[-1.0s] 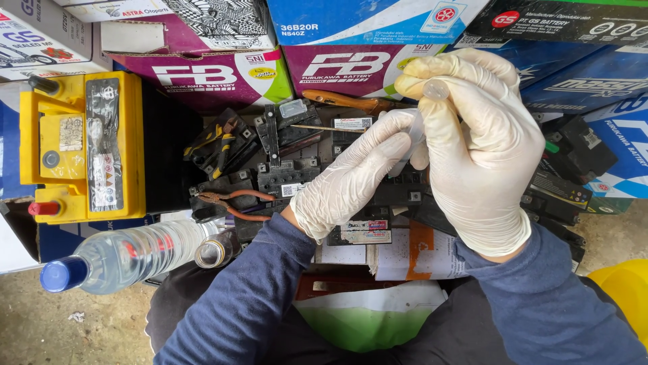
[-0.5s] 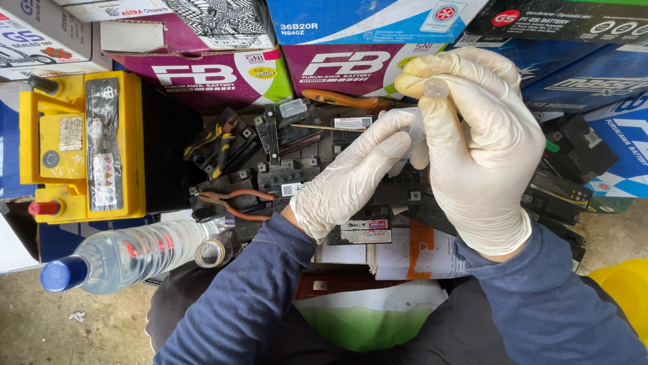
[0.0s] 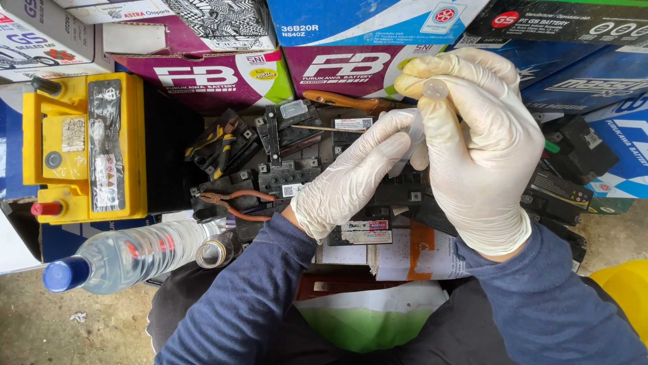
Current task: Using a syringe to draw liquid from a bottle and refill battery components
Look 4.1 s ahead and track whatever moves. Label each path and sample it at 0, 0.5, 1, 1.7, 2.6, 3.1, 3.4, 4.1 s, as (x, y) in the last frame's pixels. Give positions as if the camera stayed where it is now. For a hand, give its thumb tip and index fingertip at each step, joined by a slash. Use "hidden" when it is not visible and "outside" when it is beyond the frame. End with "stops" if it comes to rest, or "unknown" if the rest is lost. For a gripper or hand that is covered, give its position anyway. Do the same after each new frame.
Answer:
clear plastic syringe: (417, 124) (417, 125) (414, 124) (414, 120) (425, 118) outside outside outside
left hand: (407, 139)/(427, 147) (407, 138)/(425, 150) (404, 138)/(429, 129) (404, 135)/(426, 143) (412, 135)/(452, 121) (615, 330)/(644, 329) outside outside
right hand: (433, 87)/(412, 85) (432, 93)/(415, 86) (430, 83)/(408, 78) (426, 83)/(408, 79) (462, 110)/(460, 46) outside outside outside

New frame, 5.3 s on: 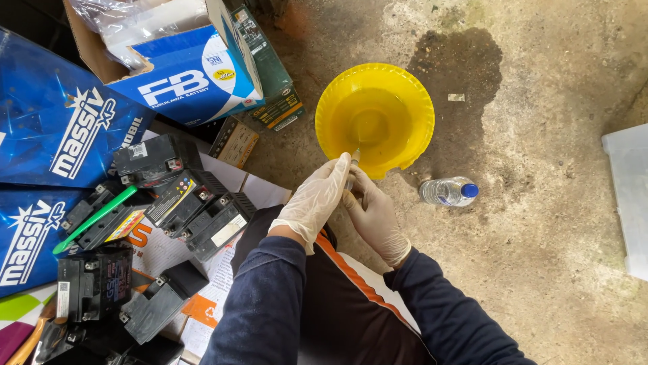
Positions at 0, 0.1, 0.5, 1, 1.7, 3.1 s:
clear plastic syringe: (352, 169) (351, 170) (351, 166) (351, 166) (348, 161) (344, 157)
left hand: (358, 154)/(358, 161) (354, 153)/(355, 161) (349, 154)/(347, 161) (352, 156)/(349, 162) (346, 158)/(345, 168) (340, 152)/(334, 153)
right hand: (340, 189)/(347, 161) (339, 188)/(345, 161) (338, 183)/(341, 160) (339, 179)/(340, 160) (336, 175)/(340, 157) (335, 173)/(335, 159)

